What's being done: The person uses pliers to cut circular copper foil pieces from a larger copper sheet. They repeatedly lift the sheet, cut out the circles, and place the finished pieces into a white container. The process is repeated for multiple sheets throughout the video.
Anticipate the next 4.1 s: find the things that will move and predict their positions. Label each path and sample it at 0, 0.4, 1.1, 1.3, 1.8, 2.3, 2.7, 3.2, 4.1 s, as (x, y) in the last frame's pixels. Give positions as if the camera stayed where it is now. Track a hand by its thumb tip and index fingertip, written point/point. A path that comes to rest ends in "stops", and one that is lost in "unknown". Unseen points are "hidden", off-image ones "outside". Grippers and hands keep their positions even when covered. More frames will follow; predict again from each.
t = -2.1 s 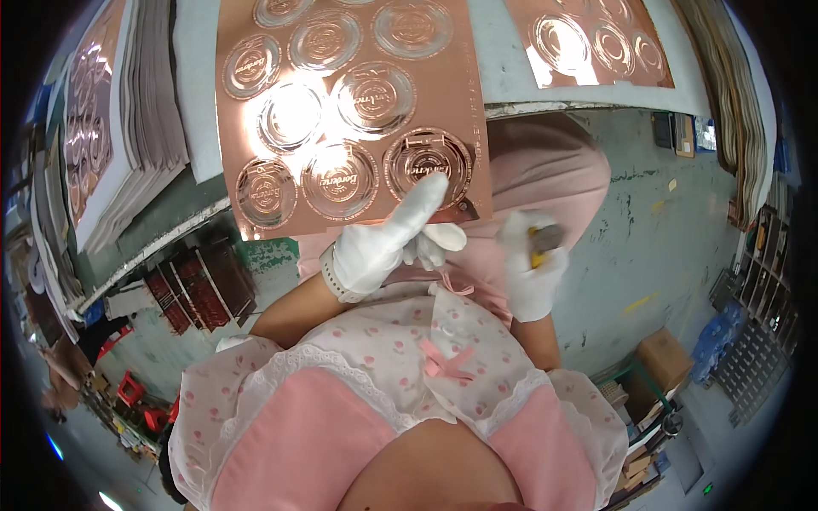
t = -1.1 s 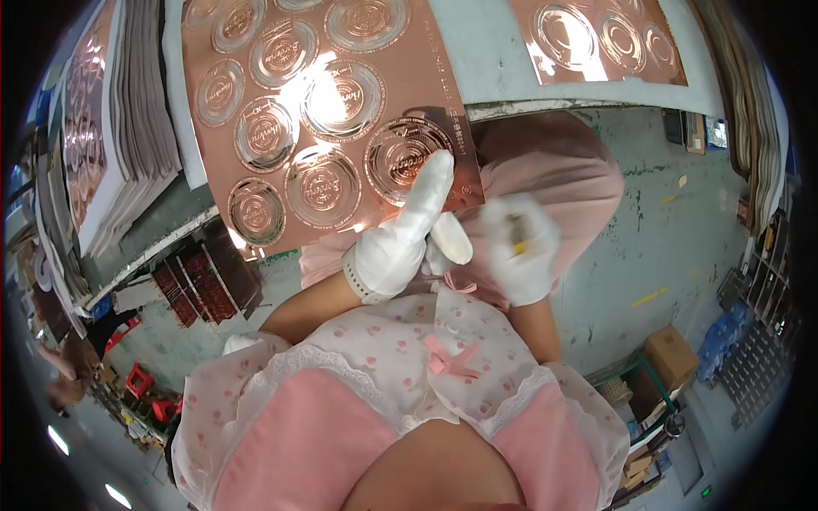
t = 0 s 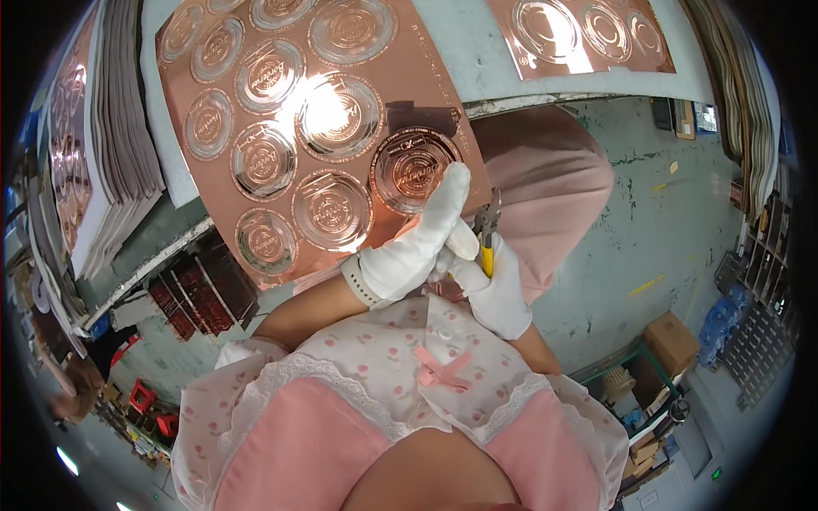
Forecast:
yellow-handled cutting pliers: (487, 235) (488, 234) (486, 232) (486, 228) (509, 211) (515, 195) (572, 183) (597, 186) (345, 272)
embossed copper sheet: (309, 112) (310, 110) (310, 110) (314, 105) (290, 87) (288, 97) (295, 107) (339, 89) (274, 110)
left hand: (453, 169)/(463, 249) (454, 163)/(471, 242) (455, 169)/(468, 250) (454, 169)/(464, 247) (417, 149)/(437, 222) (415, 164)/(448, 180) (444, 164)/(461, 236) (337, 218)/(349, 205) (290, 233)/(292, 186)
right hand: (452, 264)/(446, 234) (454, 263)/(448, 231) (460, 254)/(448, 230) (456, 232)/(442, 232) (468, 216)/(465, 229) (453, 200)/(467, 185) (545, 167)/(531, 162) (549, 157)/(544, 153) (334, 309)/(348, 281)

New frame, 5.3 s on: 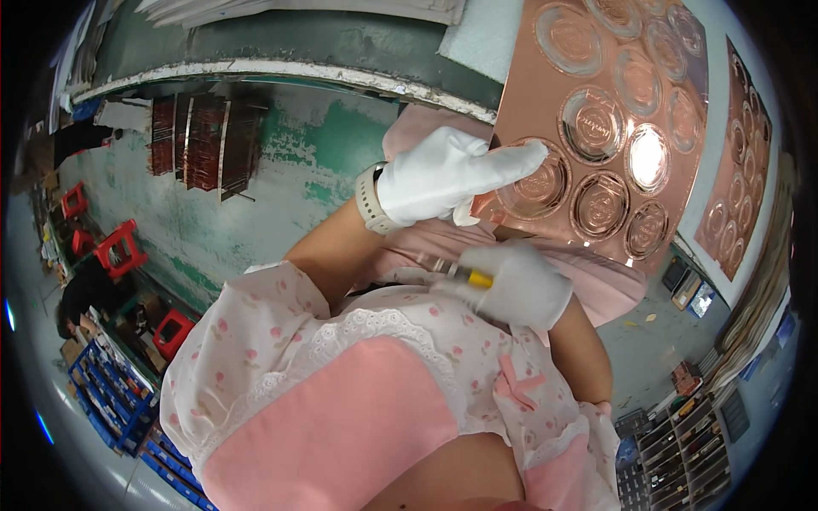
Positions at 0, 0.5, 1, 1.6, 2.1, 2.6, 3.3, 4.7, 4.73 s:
yellow-handled cutting pliers: (461, 272) (584, 297) (672, 284) hidden hidden outside outside (707, 10) (708, 10)
embossed copper sheet: (611, 112) (608, 81) (601, 77) hidden hidden hidden hidden outside outside
left hand: (495, 183)/(541, 153) (468, 191)/(453, 213) (429, 131)/(441, 99) unknown
right hand: (445, 297)/(462, 275) (557, 293)/(560, 277) (647, 257)/(658, 249) unknown

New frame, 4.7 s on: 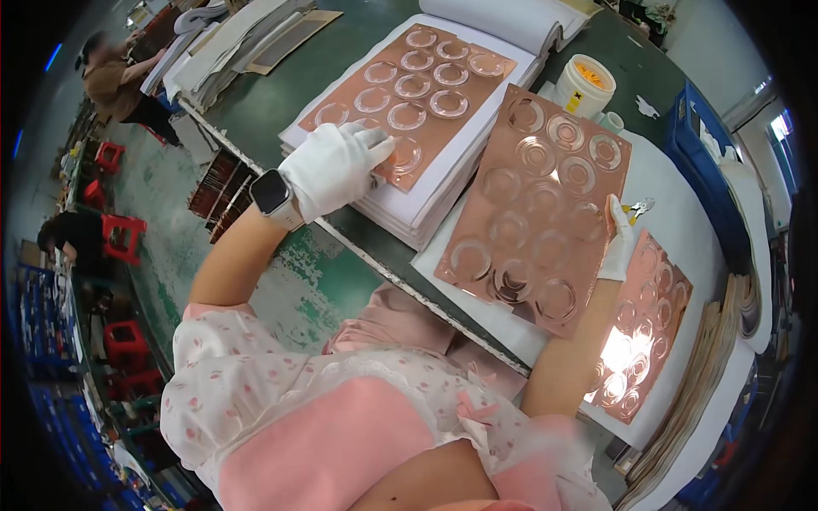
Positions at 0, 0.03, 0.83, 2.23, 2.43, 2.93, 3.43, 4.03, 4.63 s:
embossed copper sheet: (409, 96) (408, 95) (366, 41) (408, 105) (409, 105) (410, 105) (401, 102) (386, 89) (420, 81)
left hand: (365, 169)/(390, 142) (363, 167)/(388, 142) outside (379, 202)/(399, 177) (378, 198)/(403, 176) (380, 198)/(405, 178) (359, 96)/(332, 106) (331, 49)/(336, 38) (444, 132)/(423, 124)

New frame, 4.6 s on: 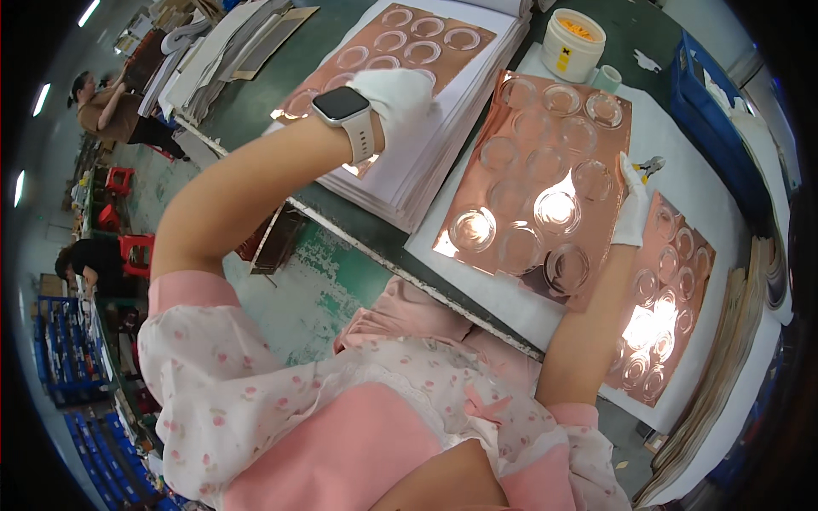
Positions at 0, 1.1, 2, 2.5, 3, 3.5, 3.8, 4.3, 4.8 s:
yellow-handled cutting pliers: (643, 170) (645, 164) (647, 169) (659, 181) (749, 207) (639, 81) (633, 123) (613, 171) (592, 164)
embossed copper sheet: (543, 175) (541, 178) (543, 180) (561, 182) (629, 148) outside (362, 11) (386, 62) (386, 74)
embossed copper sheet: (390, 57) (392, 89) (413, 45) (378, 73) (378, 73) (378, 73) (378, 73) (378, 73) hidden
left hand: (426, 106)/(404, 101) (371, 191)/(410, 179) (330, 115)/(353, 86) (388, 167)/(400, 143) (519, 122)/(514, 152) outside (348, 48)/(346, 37) (412, 104)/(408, 87) (330, 42)/(323, 32)
right hand: (625, 158)/(614, 149) (628, 157)/(623, 145) (629, 157)/(623, 151) (643, 167)/(637, 160) (732, 186)/(725, 167) (626, 59)/(610, 52) (616, 100)/(603, 94) (599, 153)/(594, 151) (583, 150)/(568, 144)

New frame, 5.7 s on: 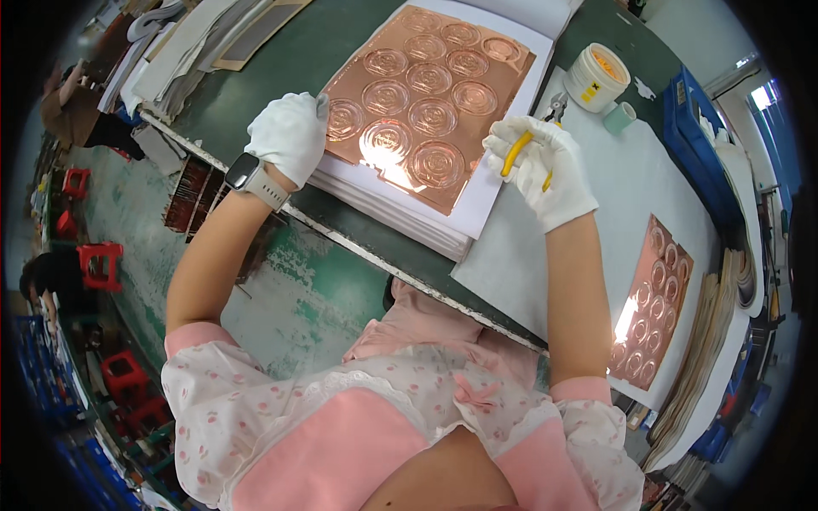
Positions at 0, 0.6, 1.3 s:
yellow-handled cutting pliers: (543, 130) (541, 176) (497, 219)
embossed copper sheet: (422, 100) (427, 93) (437, 79)
left hand: (323, 102)/(304, 114) (383, 177)/(404, 135) (384, 180)/(417, 152)
right hand: (528, 120)/(518, 125) (505, 193)/(512, 195) (475, 238)/(485, 238)

